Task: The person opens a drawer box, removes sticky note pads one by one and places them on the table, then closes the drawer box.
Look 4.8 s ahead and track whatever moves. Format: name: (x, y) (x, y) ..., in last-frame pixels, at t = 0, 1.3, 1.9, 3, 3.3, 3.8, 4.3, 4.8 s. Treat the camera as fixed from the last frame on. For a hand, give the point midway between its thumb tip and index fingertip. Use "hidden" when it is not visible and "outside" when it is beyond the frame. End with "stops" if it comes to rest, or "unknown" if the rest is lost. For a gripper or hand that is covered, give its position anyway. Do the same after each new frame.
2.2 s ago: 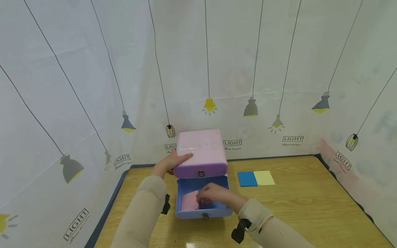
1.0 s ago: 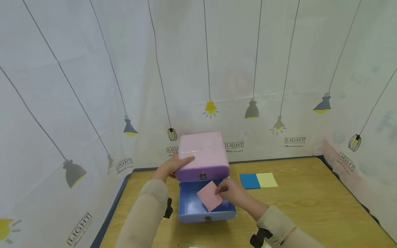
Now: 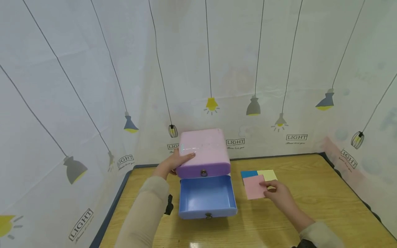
blue plastic drawer: (207, 200) (207, 200) (207, 200) (207, 200) (208, 199) (208, 198) (206, 193) (206, 186)
right hand: (260, 185) (256, 194) (255, 193) (240, 202) (234, 210) (231, 209) (227, 200) (226, 189)

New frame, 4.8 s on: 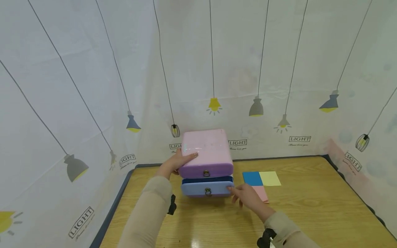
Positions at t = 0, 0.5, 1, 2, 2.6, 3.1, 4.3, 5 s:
purple plastic drawer: (208, 196) (208, 196) (208, 196) (208, 196) (208, 196) (209, 193) (210, 204) (211, 210)
right hand: (228, 190) (227, 185) (227, 185) (222, 188) (209, 197) (208, 198) (212, 218) (214, 230)

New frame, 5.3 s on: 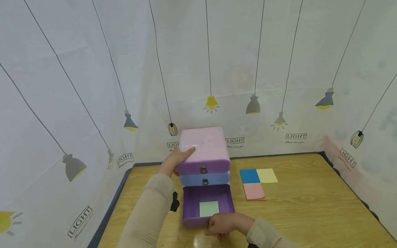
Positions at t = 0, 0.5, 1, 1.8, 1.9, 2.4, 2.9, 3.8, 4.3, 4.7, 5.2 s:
light green sticky note pad: (209, 209) (209, 209) (209, 209) (209, 209) (209, 210) (209, 209) (207, 208) (221, 202) (243, 197) (264, 197) (276, 196)
right hand: (211, 230) (209, 224) (206, 199) (210, 195) (210, 196) (210, 197) (212, 207) (226, 196) (248, 188) (268, 189) (276, 191)

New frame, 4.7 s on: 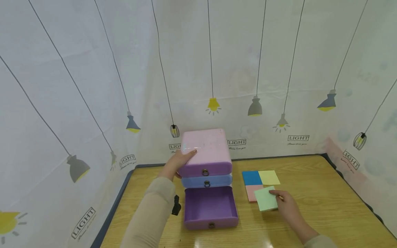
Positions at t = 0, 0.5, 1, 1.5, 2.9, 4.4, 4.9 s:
light green sticky note pad: (267, 198) (279, 198) (278, 195) (278, 196) (274, 192) stops
right hand: (271, 191) (278, 192) (279, 189) (274, 194) (272, 190) (237, 215) (236, 214)

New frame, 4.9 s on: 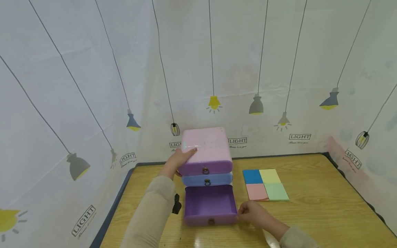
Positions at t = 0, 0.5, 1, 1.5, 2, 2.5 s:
purple plastic drawer: (211, 206) (208, 201) (209, 196) (208, 193) stops
right hand: (237, 213) (232, 203) (231, 194) (230, 187) (232, 184) (233, 184)

